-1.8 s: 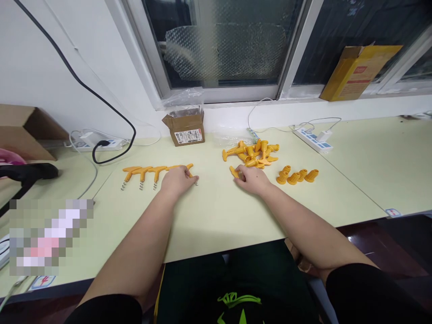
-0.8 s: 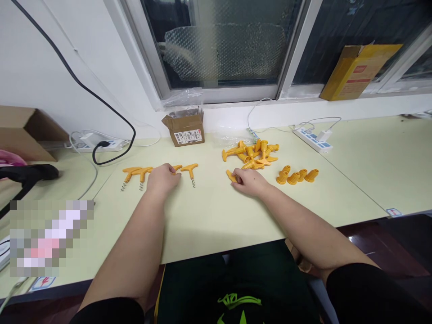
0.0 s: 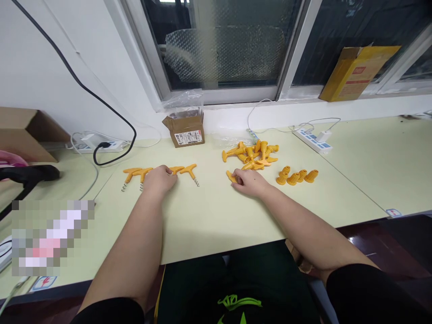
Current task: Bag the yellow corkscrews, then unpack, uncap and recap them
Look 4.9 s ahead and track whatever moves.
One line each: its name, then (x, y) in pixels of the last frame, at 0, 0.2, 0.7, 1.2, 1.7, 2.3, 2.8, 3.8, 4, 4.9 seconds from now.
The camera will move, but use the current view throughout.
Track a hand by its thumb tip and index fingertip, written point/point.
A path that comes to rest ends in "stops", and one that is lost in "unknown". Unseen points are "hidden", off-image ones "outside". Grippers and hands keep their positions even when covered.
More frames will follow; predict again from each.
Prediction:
yellow corkscrew cap: (229, 176) (230, 175) (230, 175) (230, 175) (230, 175) (230, 175) (226, 182) (226, 180) (225, 180) (218, 182)
left hand: (175, 180)/(171, 176) (191, 174)/(183, 178) (199, 182)/(191, 185) (198, 183)/(191, 187) (196, 185)/(189, 187) (196, 184)/(188, 188) (196, 180)/(188, 185) (192, 182)/(185, 186) (193, 179)/(186, 183) (224, 185)/(227, 178)
right hand: (235, 184)/(235, 180) (235, 184)/(234, 180) (235, 184)/(235, 180) (235, 184)/(235, 180) (235, 184)/(236, 180) (234, 184)/(235, 180) (232, 188)/(228, 185) (232, 189)/(229, 185) (232, 187)/(227, 183) (231, 174)/(228, 172)

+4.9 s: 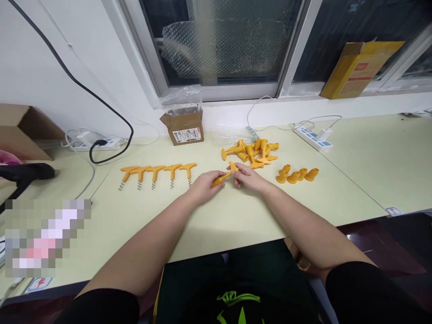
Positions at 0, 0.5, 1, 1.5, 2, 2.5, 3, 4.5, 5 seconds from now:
yellow T-handle corkscrew: (230, 172) (230, 176) (228, 174) (227, 174) (231, 170) (226, 187) (223, 187) (125, 188) (116, 202)
yellow corkscrew cap: (217, 181) (220, 179) (218, 179) (218, 182) (205, 171) (222, 176) (254, 168) hidden (293, 168)
left hand: (223, 183)/(226, 176) (223, 183)/(219, 184) (221, 181)/(216, 184) (222, 185)/(217, 192) (207, 174)/(207, 168) (227, 181)/(225, 172) (223, 189)/(227, 185) (137, 188)/(131, 186) (219, 178)/(220, 177)
right hand: (230, 173)/(227, 171) (232, 180)/(229, 176) (234, 177)/(228, 177) (234, 175)/(229, 178) (237, 173)/(233, 169) (228, 187)/(227, 171) (252, 174)/(251, 168) (268, 166)/(267, 164) (240, 153)/(234, 150)

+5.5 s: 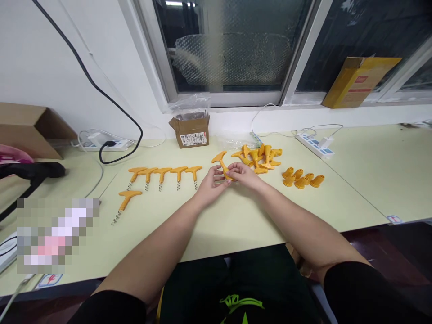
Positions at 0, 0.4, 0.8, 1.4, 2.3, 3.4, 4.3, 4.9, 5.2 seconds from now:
yellow T-handle corkscrew: (221, 162) (232, 170) (236, 175) (234, 170) (227, 171) (152, 203) (142, 205) stops
yellow corkscrew cap: (227, 175) (220, 181) (221, 179) (217, 175) (230, 184) (279, 173) hidden hidden hidden
yellow T-handle corkscrew: hidden hidden hidden hidden (259, 169) (259, 169) (255, 169) (261, 161) (247, 167)
yellow corkscrew cap: hidden hidden hidden hidden hidden (255, 157) (254, 157) (258, 153) (230, 174)
left hand: (230, 181)/(222, 168) (227, 183)/(228, 172) (226, 182)/(224, 178) (226, 176)/(219, 177) (230, 176)/(234, 180) (150, 213)/(153, 206) (194, 171)/(190, 167) (227, 183)/(230, 174) (233, 182)/(233, 171)
right hand: (225, 172)/(228, 170) (239, 167)/(235, 167) (241, 165)/(238, 173) (238, 173)/(236, 162) (233, 170)/(232, 172) (280, 173)/(280, 170) (255, 174)/(252, 168) (270, 147)/(268, 149) (251, 157)/(246, 159)

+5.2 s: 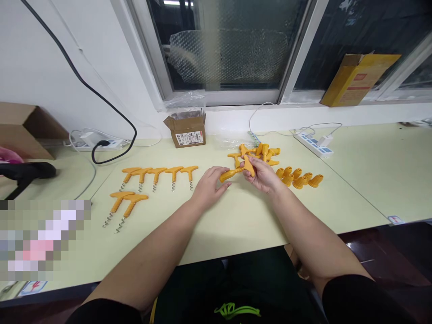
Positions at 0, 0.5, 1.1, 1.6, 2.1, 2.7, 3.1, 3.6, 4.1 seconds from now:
yellow T-handle corkscrew: (244, 167) (237, 171) (247, 163) (240, 176) (217, 187) (183, 201) (152, 214) (146, 204) (146, 209)
yellow corkscrew cap: (227, 175) (222, 183) (221, 186) (230, 192) (226, 183) (278, 179) (285, 181) (280, 181) (280, 181)
yellow T-handle corkscrew: (236, 157) (236, 157) (236, 157) (236, 157) (236, 157) (236, 157) (236, 157) (236, 157) (228, 164)
yellow corkscrew cap: (238, 165) (238, 165) (238, 165) (238, 165) (238, 165) (238, 165) (238, 165) (238, 165) (240, 176)
left hand: (229, 183)/(229, 171) (223, 175)/(227, 178) (225, 187)/(221, 182) (231, 193)/(231, 186) (231, 186)/(225, 182) (187, 205)/(183, 196) (154, 219)/(146, 216) (149, 208)/(143, 210) (218, 189)/(214, 189)
right hand: (248, 157)/(243, 158) (243, 169)/(242, 163) (251, 160)/(254, 157) (243, 173)/(243, 169) (228, 191)/(223, 179) (277, 180)/(277, 177) (282, 182)/(282, 177) (245, 179)/(241, 168) (235, 171)/(242, 172)

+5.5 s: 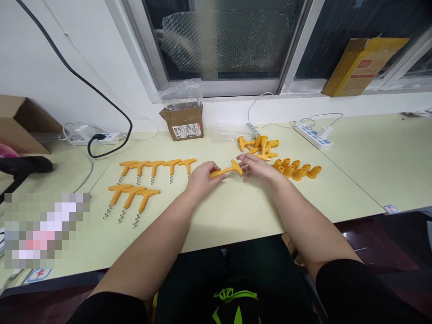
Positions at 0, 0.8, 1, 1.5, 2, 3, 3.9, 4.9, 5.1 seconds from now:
yellow T-handle corkscrew: (232, 167) (245, 160) (232, 161) (224, 171) (214, 170) (165, 210) (157, 197) stops
yellow corkscrew cap: (215, 174) (211, 168) (218, 178) (222, 179) (239, 163) (266, 166) hidden hidden hidden
yellow T-handle corkscrew: hidden hidden hidden (256, 158) (256, 158) (256, 158) (253, 156) (232, 166) (232, 166)
left hand: (226, 176)/(219, 174) (221, 167)/(219, 172) (223, 165)/(225, 170) (232, 172)/(228, 173) (221, 169)/(215, 163) (170, 203)/(166, 195) (160, 201)/(158, 200) (222, 177)/(222, 170) (226, 178)/(225, 176)
right hand: (238, 161)/(237, 161) (246, 153)/(250, 152) (234, 165)/(242, 163) (225, 183)/(223, 171) (243, 166)/(241, 160) (269, 166)/(268, 163) (252, 159)/(254, 155) (232, 161)/(233, 162) (234, 164)/(233, 163)

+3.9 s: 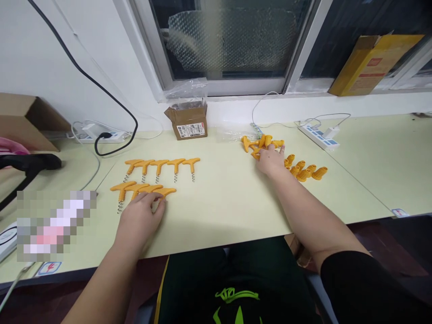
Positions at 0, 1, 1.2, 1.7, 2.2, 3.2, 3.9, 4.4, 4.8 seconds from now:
yellow T-handle corkscrew: (258, 156) (237, 166) (237, 166) (250, 157) (226, 164) (213, 170) (181, 186) (178, 191) (178, 191)
yellow corkscrew cap: hidden (221, 173) (223, 176) (215, 183) (226, 174) (268, 162) (271, 155) (268, 156) hidden
left hand: (165, 199)/(163, 198) (226, 177)/(226, 170) (230, 178)/(229, 175) (220, 173)/(218, 190) (227, 170)/(234, 169) (218, 180)/(216, 165) (190, 181)/(185, 176) (178, 185)/(179, 181) (192, 174)/(192, 172)
right hand: (257, 159)/(258, 155) (237, 161)/(237, 162) (239, 164)/(237, 163) (258, 157)/(257, 152) (233, 162)/(237, 159) (267, 166)/(266, 163) (265, 158)/(269, 153) (262, 159)/(265, 156) (259, 164)/(261, 159)

